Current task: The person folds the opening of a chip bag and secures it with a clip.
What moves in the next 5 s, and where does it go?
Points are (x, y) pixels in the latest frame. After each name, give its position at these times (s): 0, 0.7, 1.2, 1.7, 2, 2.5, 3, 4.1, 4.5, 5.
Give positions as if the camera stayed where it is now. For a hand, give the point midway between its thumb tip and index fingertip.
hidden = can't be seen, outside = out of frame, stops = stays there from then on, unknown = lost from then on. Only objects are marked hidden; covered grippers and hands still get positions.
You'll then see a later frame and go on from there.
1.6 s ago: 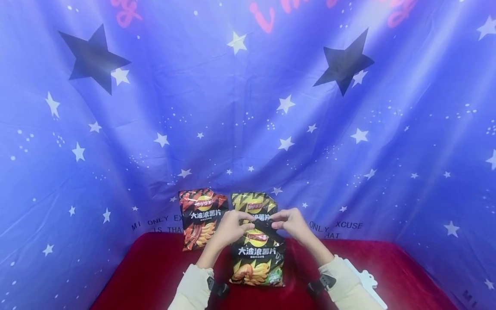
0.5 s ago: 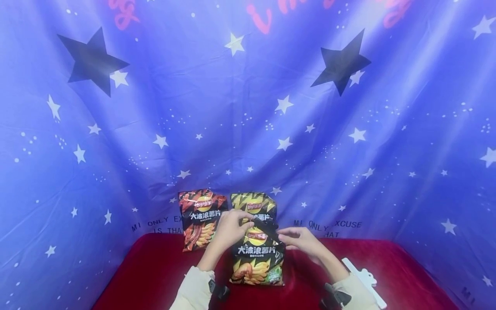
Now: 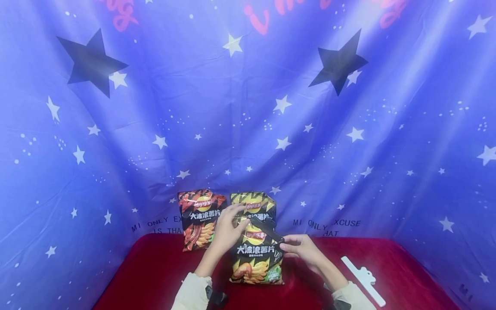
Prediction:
yellow and black chip bag: (257, 252) (255, 251) (255, 251) (264, 239) (276, 225) (293, 215) (302, 219) stops
black bag clip: (267, 229) (267, 229) (269, 229) (278, 216) (290, 202) (308, 192) (316, 199) (317, 202) stops
left hand: (254, 215) (236, 244) (240, 246) (248, 233) (259, 220) (279, 210) (289, 215) (292, 220) stops
right hand: (285, 246) (285, 246) (287, 247) (296, 234) (306, 220) (324, 209) (332, 215) (334, 218) stops

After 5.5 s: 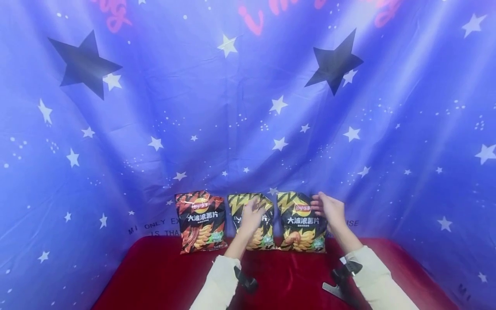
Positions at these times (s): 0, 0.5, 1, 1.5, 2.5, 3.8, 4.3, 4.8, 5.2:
yellow and black chip bag: (251, 221) (251, 221) (251, 221) (245, 217) (243, 215) (245, 217) (245, 224) (244, 236) (244, 241)
left hand: (268, 203) (240, 203) (236, 212) (236, 216) (238, 219) (241, 216) (243, 224) (239, 231) (239, 236)
right hand: (324, 196) (293, 202) (284, 209) (281, 210) (280, 214) (284, 221) (284, 230) (286, 242) (286, 248)

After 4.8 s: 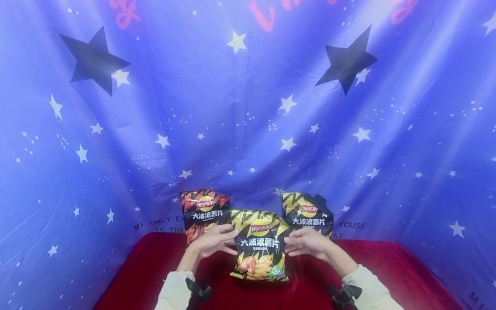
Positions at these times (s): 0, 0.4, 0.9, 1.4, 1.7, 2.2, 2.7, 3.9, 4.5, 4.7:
yellow and black chip bag: (260, 245) (259, 250) (258, 254) stops
left hand: (244, 231) (244, 236) (243, 239) (245, 244) (246, 242) (242, 227) (262, 222) (276, 230) (272, 229) (269, 229)
right hand: (293, 243) (292, 249) (293, 254) (292, 252) (290, 246) (287, 242) (284, 240) (279, 233) (282, 237) (285, 239)

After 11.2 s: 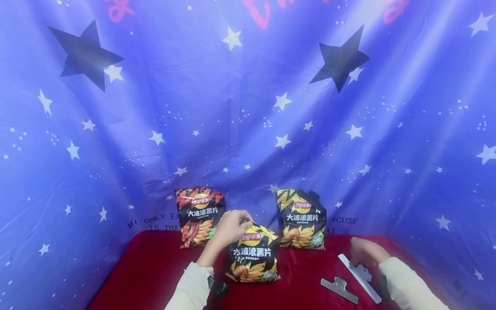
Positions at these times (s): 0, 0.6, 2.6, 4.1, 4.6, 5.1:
white bag clip: (360, 276) (361, 277) hidden (287, 221) (277, 222) (269, 223)

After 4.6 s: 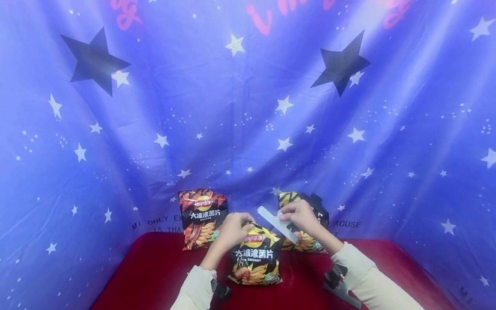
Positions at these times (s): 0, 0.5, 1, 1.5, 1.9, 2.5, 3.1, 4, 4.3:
white bag clip: (278, 224) (271, 224) (270, 228) (270, 233) stops
right hand: (287, 216) (280, 217) (279, 221) (277, 225) (276, 226) (276, 226) stops

